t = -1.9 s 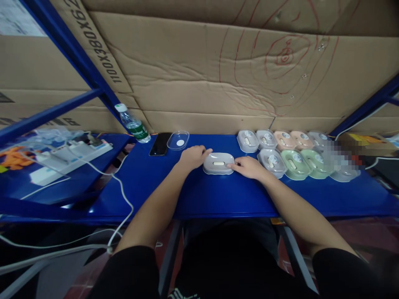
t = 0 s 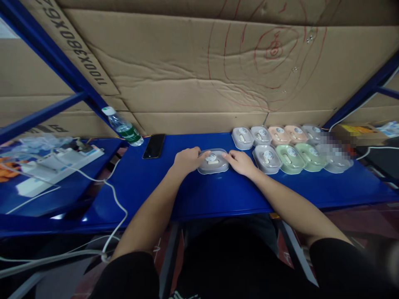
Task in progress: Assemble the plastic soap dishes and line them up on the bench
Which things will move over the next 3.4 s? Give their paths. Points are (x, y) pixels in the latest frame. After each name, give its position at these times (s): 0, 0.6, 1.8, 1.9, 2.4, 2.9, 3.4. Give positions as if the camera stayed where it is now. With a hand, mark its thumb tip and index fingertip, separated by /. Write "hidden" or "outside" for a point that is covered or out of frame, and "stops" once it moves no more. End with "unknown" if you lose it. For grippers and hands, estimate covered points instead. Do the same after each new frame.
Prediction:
grey slotted soap dish tray: (213, 163) (216, 163) (225, 165) (229, 162) (243, 159) (244, 156) (246, 160)
clear soap dish lid with sticker: (213, 159) (216, 160) (225, 162) (229, 159) (243, 157) (244, 153) (246, 158)
cream soap dish base: (213, 169) (216, 169) hidden hidden hidden hidden (246, 166)
left hand: (210, 152)/(200, 157) (212, 154)/(204, 162) (223, 161)/(211, 172) (227, 161)/(216, 175) (229, 172)/(231, 172) (234, 181)/(235, 165) (220, 177)/(226, 160)
right hand: (222, 154)/(230, 163) (226, 152)/(230, 163) (217, 168)/(224, 174) (212, 179)/(220, 181) (222, 168)/(225, 173) (228, 160)/(231, 165) (212, 191)/(215, 190)

